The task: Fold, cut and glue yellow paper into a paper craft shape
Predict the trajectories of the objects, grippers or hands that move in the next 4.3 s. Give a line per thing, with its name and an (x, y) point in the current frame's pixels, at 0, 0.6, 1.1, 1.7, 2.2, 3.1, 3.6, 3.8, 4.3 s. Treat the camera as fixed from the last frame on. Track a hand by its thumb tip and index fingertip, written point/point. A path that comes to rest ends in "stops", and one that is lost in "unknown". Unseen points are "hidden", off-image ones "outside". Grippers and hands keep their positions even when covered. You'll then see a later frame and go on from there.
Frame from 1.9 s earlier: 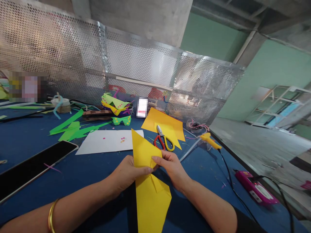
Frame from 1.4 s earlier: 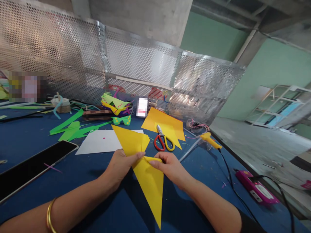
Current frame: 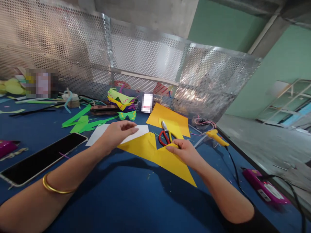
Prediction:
folded yellow paper with two pointed wings: (156, 156) (151, 172) (148, 175) (149, 177) (150, 172) (152, 175) stops
left hand: (140, 128)/(138, 129) (148, 152)/(142, 158) (143, 158)/(142, 156) (143, 190)/(151, 171) unknown
right hand: (165, 147)/(173, 152) (162, 153)/(165, 156) (158, 158)/(157, 157) (159, 188)/(153, 169) (156, 181)/(154, 180) (158, 177)/(156, 183) (155, 177)/(155, 183) (156, 176)/(155, 183) (157, 176)/(159, 183)

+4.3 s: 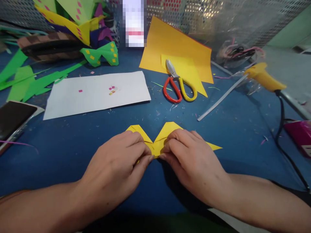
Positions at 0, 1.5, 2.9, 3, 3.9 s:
left hand: (150, 153)/(149, 160) (151, 154)/(148, 162) (151, 153)/(145, 163) (150, 153)/(145, 162) (155, 163)/(156, 162)
right hand: (163, 150)/(166, 156) (168, 152)/(167, 159) (168, 152)/(167, 161) (168, 153)/(167, 161) (174, 150)/(173, 157)

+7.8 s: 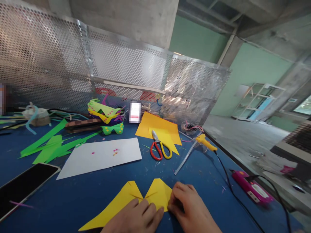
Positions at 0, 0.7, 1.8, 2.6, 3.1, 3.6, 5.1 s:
left hand: (153, 219)/(161, 211) outside/(167, 215) outside/(167, 213) (151, 216)/(161, 208) unknown
right hand: (174, 206)/(171, 210) (177, 203)/(180, 209) (184, 200)/(187, 208) (183, 201)/(186, 207) (183, 200)/(187, 206) (184, 200)/(189, 206) outside/(165, 212)

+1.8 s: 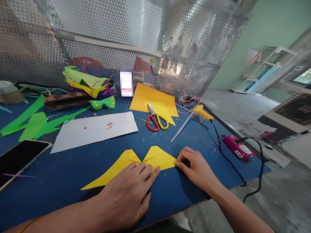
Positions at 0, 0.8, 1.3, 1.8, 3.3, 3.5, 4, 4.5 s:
folded yellow paper with two pointed wings: (145, 162) (142, 164) (143, 163) (143, 163) (146, 167) (143, 168) stops
left hand: (150, 191)/(161, 171) (148, 174)/(156, 168) unknown
right hand: (177, 161)/(179, 166) (176, 161)/(179, 166) (176, 161)/(179, 165) (177, 161)/(181, 165) (163, 194)/(159, 171) (159, 192)/(156, 169) (143, 203)/(142, 175) (141, 206)/(138, 177)

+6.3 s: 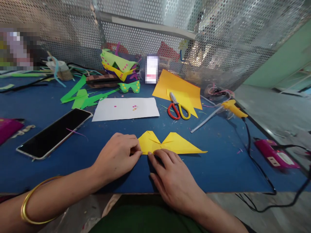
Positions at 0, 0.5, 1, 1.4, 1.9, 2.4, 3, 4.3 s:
left hand: (138, 150)/(136, 157) (133, 149)/(130, 156) (130, 149)/(127, 156) (129, 149)/(127, 156) (126, 150)/(124, 156) (122, 150)/(120, 157) (118, 151)/(115, 157) (118, 173)/(124, 156)
right hand: (152, 173)/(147, 155) (151, 174)/(145, 155) (146, 174)/(142, 154) (140, 174)/(138, 156) (135, 176)/(134, 156) (135, 174)/(132, 155) (134, 172)/(131, 154) (153, 168)/(150, 154)

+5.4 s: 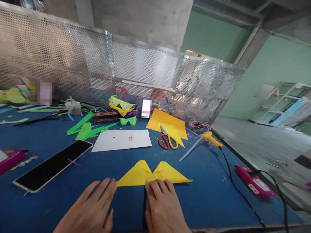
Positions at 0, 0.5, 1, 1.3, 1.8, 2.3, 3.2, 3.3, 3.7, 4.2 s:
folded yellow paper with two pointed wings: (152, 177) (151, 171) (152, 140) (149, 139) (151, 145) (146, 141) (140, 140) (140, 140) (138, 138) (147, 144)
left hand: (113, 204)/(120, 190) (123, 178)/(120, 176) unknown
right hand: (145, 201)/(143, 183) (145, 183)/(146, 183) (151, 156)/(147, 152) (154, 147)/(154, 148) (152, 148)/(153, 150) (163, 140)/(164, 143) (166, 137)/(167, 141) (168, 137)/(169, 141) (170, 134)/(168, 139) (153, 147)/(153, 149)

